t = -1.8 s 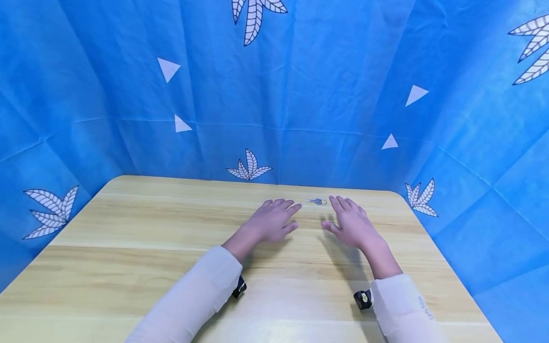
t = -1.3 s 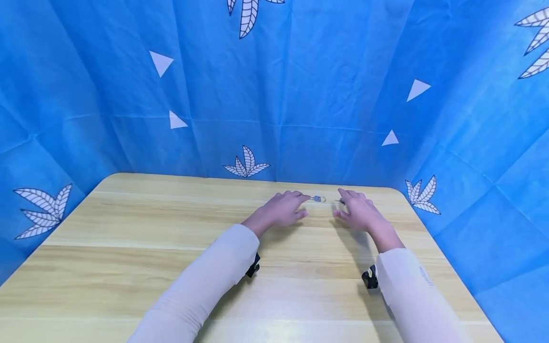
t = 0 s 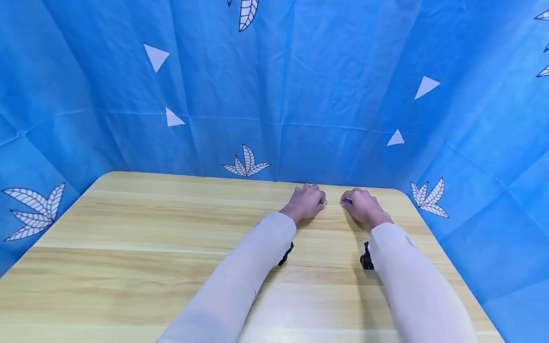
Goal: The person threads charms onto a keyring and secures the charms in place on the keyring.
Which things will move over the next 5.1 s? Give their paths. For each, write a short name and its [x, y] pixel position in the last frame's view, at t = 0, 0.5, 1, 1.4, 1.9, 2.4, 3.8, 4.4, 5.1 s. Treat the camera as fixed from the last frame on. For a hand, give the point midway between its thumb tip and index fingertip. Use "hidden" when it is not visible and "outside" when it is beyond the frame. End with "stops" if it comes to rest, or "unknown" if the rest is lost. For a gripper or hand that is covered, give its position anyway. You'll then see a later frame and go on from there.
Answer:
keyring with silver keys: [324, 202] hidden hidden hidden [308, 200] [301, 203] [275, 206] [272, 210] [268, 213]
blue charm with ring: [348, 201] [349, 201] [347, 202] [345, 202] [343, 202] [332, 200] [288, 199] [286, 201] [284, 205]
left hand: [321, 206] [320, 209] [319, 209] [312, 203] [309, 194] [302, 191] [279, 190] stops
right hand: [339, 203] [340, 204] [341, 204] [339, 200] [337, 196] [328, 193] [288, 190] [286, 192] [283, 195]

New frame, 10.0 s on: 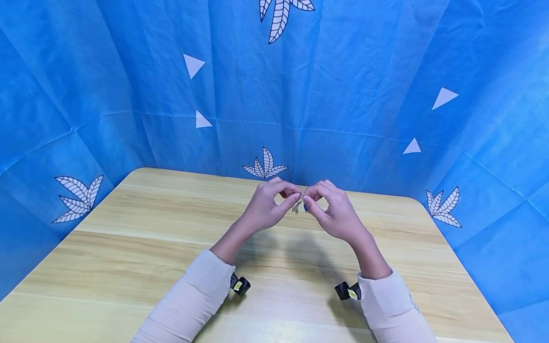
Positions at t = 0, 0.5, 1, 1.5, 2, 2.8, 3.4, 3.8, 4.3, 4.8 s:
left hand: [296, 196] [297, 196] [296, 196] [295, 194] [294, 193] [295, 194] [293, 191] [292, 189] stops

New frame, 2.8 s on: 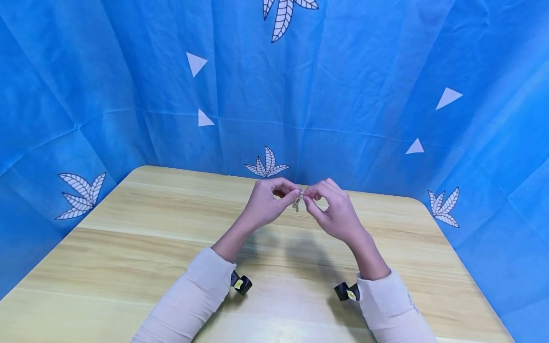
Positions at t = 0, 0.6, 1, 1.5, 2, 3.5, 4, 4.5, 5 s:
keyring with silver keys: [297, 203] [296, 200] [294, 199] [294, 198] [293, 197] [282, 229] [284, 240] stops
blue charm with ring: [307, 207] [304, 205] [303, 205] [303, 205] [302, 206] [299, 238] [298, 249] stops
left hand: [297, 193] [296, 190] [295, 188] [294, 186] [292, 186] [280, 224] [277, 238] stops
right hand: [302, 199] [301, 199] [299, 200] [298, 200] [297, 201] [296, 235] [296, 246] stops

